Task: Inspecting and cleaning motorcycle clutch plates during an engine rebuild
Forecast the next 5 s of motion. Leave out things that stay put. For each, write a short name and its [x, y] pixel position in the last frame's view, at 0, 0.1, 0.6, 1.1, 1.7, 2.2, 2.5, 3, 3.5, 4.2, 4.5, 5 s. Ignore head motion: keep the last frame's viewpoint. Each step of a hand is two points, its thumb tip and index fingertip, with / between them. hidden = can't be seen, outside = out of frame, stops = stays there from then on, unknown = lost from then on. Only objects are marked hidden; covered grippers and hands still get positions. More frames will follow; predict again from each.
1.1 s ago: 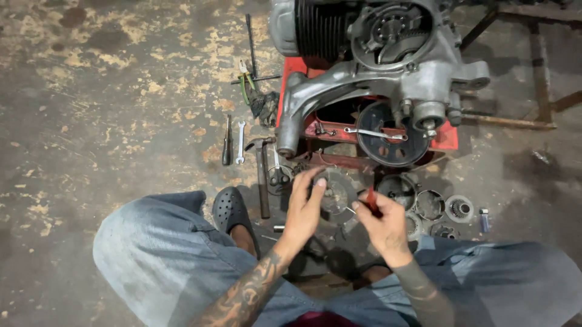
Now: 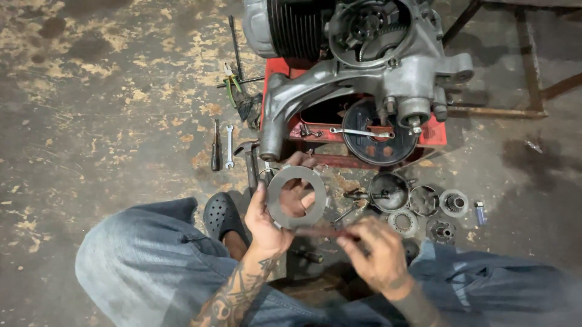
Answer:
gray steel clutch plate ring: [296, 197] [295, 197] [299, 198] [303, 199] [312, 204] [319, 212] [319, 211] [313, 200] [293, 189] [300, 191] [305, 195] [316, 203]
red-handled cleaning brush: [327, 233] [339, 217] [331, 229] [343, 214] [318, 228] [324, 209] [345, 191] [350, 189] [347, 198] [319, 216] [327, 214] [330, 210]
left hand: [262, 184]/[298, 155] [259, 181]/[300, 158] [263, 177]/[308, 161] [269, 181]/[313, 164] [281, 184]/[323, 169] [290, 190]/[323, 198] [289, 190]/[327, 184] [275, 183]/[309, 177] [257, 178]/[293, 155] [260, 178]/[300, 155] [268, 179]/[303, 159] [284, 186]/[318, 166]
right hand: [339, 238]/[348, 234] [352, 225]/[357, 220] [346, 233]/[349, 222] [359, 222]/[364, 212] [335, 228]/[339, 216] [338, 209]/[343, 205] [352, 197]/[357, 188] [365, 198]/[373, 189] [362, 206]/[368, 195] [334, 222]/[342, 211] [341, 219]/[345, 209] [343, 216]/[351, 204]

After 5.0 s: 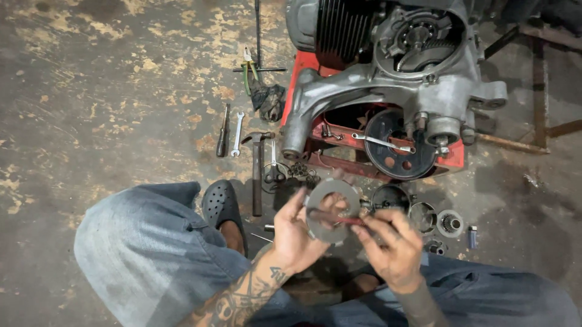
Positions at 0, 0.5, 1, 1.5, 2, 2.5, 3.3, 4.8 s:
gray steel clutch plate ring: [333, 210] [341, 221] [339, 221] [324, 206] [317, 200] [306, 191] [303, 191] [336, 219]
red-handled cleaning brush: [342, 219] [348, 215] [368, 203] [372, 197] [367, 201] [364, 207] [345, 224] [338, 215]
left hand: [302, 188]/[340, 173] [312, 197]/[351, 213] [310, 195]/[342, 195] [292, 177]/[332, 167] [279, 171]/[324, 160] [261, 165]/[311, 152] [254, 165]/[307, 151] [291, 185]/[346, 185]
right hand: [355, 227]/[364, 216] [361, 226]/[369, 214] [379, 214]/[388, 206] [383, 209]/[392, 201] [379, 210]/[390, 202] [377, 217]/[386, 212] [362, 220]/[367, 225] [350, 226]/[358, 215]

